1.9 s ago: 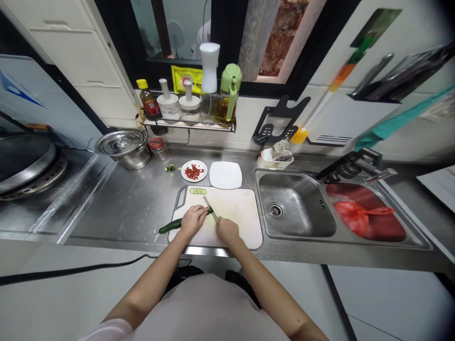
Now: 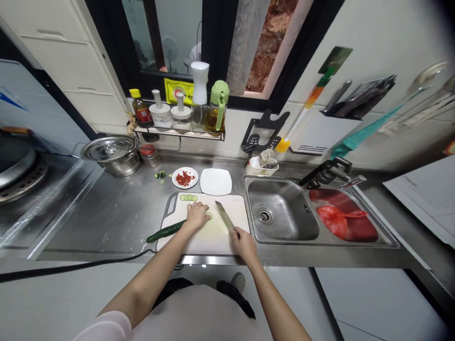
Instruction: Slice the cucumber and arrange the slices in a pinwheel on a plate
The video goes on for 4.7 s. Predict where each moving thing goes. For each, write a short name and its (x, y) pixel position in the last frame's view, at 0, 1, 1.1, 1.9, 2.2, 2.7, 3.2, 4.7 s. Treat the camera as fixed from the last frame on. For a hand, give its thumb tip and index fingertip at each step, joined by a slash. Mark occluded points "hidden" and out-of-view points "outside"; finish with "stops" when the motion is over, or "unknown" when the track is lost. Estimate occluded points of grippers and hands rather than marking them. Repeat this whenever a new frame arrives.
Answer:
kitchen knife with black handle: (227, 220) (224, 218) (224, 218) (224, 219) (225, 218) (225, 218) (225, 217) (206, 220)
thin cucumber slice: (209, 215) (198, 198) stops
left hand: (210, 215)/(208, 210) (195, 198)/(197, 195) (194, 197)/(196, 195) (196, 195)/(197, 197) (189, 198)/(191, 196) (193, 216)/(194, 215) (197, 221)/(199, 216) (196, 218)/(200, 216)
right hand: (234, 230)/(232, 233) (231, 230)/(231, 233) (231, 230)/(231, 233) (231, 229)/(231, 232) (232, 229)/(231, 232) (231, 229)/(232, 231) (230, 227)/(231, 230) (211, 229)/(211, 231)

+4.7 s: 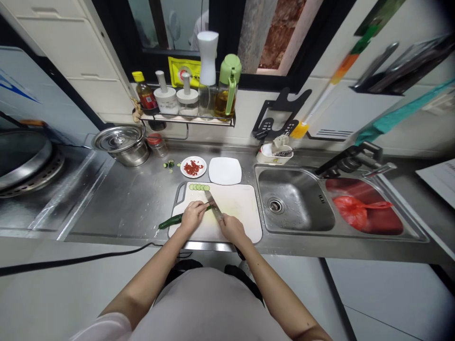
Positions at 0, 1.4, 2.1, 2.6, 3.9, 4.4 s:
left hand: (206, 208)/(210, 205) (206, 208)/(210, 205) (205, 208)/(210, 204) (205, 208)/(210, 205) (206, 208)/(209, 205) (203, 200)/(205, 195)
right hand: (221, 218)/(221, 220) (218, 215)/(218, 216) (217, 216)/(216, 217) (216, 217)/(216, 217) (225, 223)/(224, 225) (236, 221)/(234, 216)

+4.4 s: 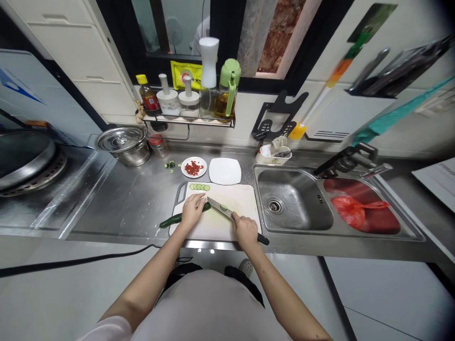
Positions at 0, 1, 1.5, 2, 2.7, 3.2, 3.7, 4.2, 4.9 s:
kitchen knife with black handle: (225, 211) (229, 220) (231, 220) (235, 213) stops
thin cucumber slice: (223, 207) (221, 212) (223, 212) (213, 204) (210, 189) stops
left hand: (204, 199)/(206, 194) (219, 212)/(221, 210) (223, 210)/(223, 210) (212, 204)/(210, 203) (208, 188)/(208, 187) (207, 186)/(208, 188) (204, 188)/(204, 187) (206, 210)/(206, 205) (204, 208)/(207, 203)
right hand: (236, 220)/(234, 215) (234, 227)/(232, 216) (238, 227)/(236, 219) (242, 223)/(243, 224) stops

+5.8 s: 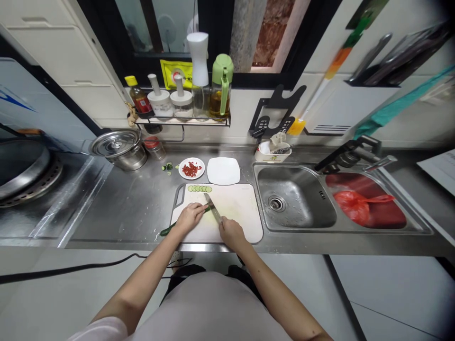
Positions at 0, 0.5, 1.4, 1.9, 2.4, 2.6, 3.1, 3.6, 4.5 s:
right hand: (222, 223)/(222, 224) (221, 222)/(220, 223) (222, 225)/(220, 226) (221, 227)/(220, 227) (219, 221)/(216, 221) (219, 224)/(217, 223) (218, 220)/(215, 219) (218, 221)/(217, 221) (216, 216)/(215, 216)

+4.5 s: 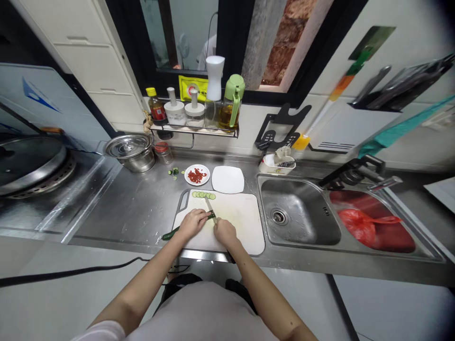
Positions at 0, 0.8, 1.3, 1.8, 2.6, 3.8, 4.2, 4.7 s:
kitchen knife with black handle: (213, 214) (218, 218) (220, 220) (226, 224) (235, 226) (237, 221) stops
thin cucumber slice: hidden (216, 213) (218, 214) (215, 214) (211, 204) (217, 196) stops
left hand: (207, 217)/(212, 213) (206, 217)/(211, 214) (203, 211)/(205, 207) (216, 212)/(215, 210) (208, 202)/(208, 202) (215, 194)/(214, 196) (215, 193)/(214, 196) (198, 200)/(199, 199)
right hand: (218, 224)/(217, 224) (224, 230)/(223, 231) (231, 232)/(228, 230) (234, 230)/(230, 221) (247, 240)/(244, 234) (246, 236)/(244, 238) (247, 236)/(244, 236) (247, 235)/(245, 234)

